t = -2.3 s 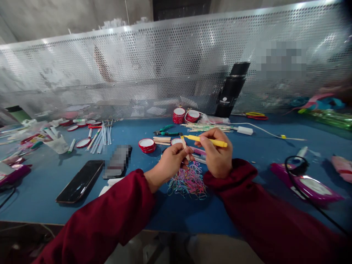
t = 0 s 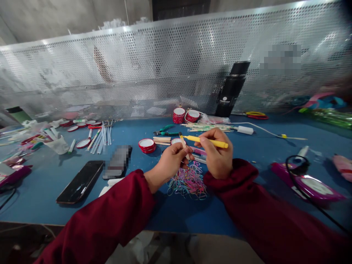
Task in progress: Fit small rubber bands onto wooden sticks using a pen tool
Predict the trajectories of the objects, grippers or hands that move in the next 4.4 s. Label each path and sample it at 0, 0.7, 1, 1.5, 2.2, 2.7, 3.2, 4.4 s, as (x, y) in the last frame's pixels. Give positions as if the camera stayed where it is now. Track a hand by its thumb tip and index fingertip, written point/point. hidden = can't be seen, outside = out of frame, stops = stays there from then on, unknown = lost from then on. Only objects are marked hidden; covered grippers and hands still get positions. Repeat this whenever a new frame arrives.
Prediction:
right hand: (201, 136)/(201, 140) (201, 137)/(200, 140) (200, 137)/(200, 140) (201, 137)/(201, 140) (202, 137)/(201, 139) (200, 137)/(200, 140) (203, 136)/(202, 139) (186, 143)/(192, 136)

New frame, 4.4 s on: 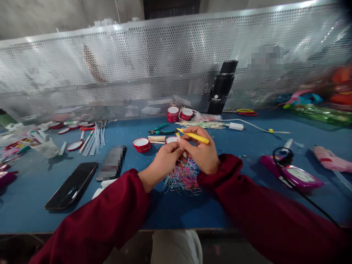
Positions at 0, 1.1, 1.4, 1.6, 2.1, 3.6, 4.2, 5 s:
yellow pen tool: (194, 136) (199, 138) (200, 138) (202, 137) (199, 138) (202, 137) (201, 137) (198, 138)
right hand: (180, 140)/(185, 133) (188, 134)/(191, 137) stops

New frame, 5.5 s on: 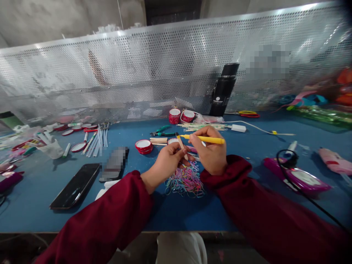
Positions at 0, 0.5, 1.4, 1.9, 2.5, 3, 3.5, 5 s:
yellow pen tool: (203, 139) (201, 140) (203, 140) (203, 139) (202, 139) (203, 138) (202, 137) (197, 153)
left hand: (190, 148)/(189, 152) (190, 148)/(190, 152) (190, 148)/(189, 152) (190, 148)/(189, 152) (189, 148)/(189, 151) (188, 148)/(188, 151) (185, 148)/(187, 152) (187, 152)/(186, 159)
right hand: (191, 135)/(193, 139) (190, 135)/(193, 139) (191, 135)/(194, 138) (191, 135)/(194, 138) (191, 136)/(193, 139) (191, 134)/(194, 136) (194, 133)/(189, 130) (191, 149)/(191, 149)

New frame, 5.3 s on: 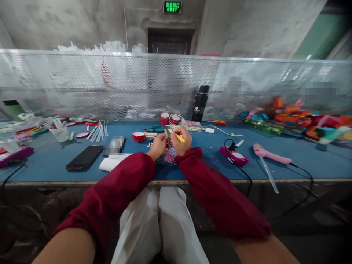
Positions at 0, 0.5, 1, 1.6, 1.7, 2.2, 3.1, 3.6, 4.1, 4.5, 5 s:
yellow pen tool: (177, 136) (179, 133) (146, 162) (135, 161) (135, 161) (161, 165) (180, 122) (178, 125) (176, 127) (175, 136) (176, 135)
small wooden stick: (167, 136) (160, 128) (155, 130) (154, 129) (153, 129) (162, 129) (167, 133) stops
white paper sheet: (113, 162) (113, 162) hidden hidden hidden (147, 167) (153, 170) stops
left hand: (169, 136)/(170, 141) (163, 129)/(165, 131) (157, 129)/(159, 132) (156, 129)/(157, 132) (156, 129)/(157, 132) (164, 128)/(166, 131) (170, 135)/(170, 137) stops
right hand: (173, 132)/(173, 133) (171, 131)/(171, 129) (135, 170)/(139, 158) (131, 169)/(132, 159) (132, 170)/(133, 161) (161, 174)/(156, 165) (179, 121)/(176, 117) (174, 120)/(174, 120) (172, 125)/(172, 124) (171, 134)/(172, 134) (172, 133)/(173, 133)

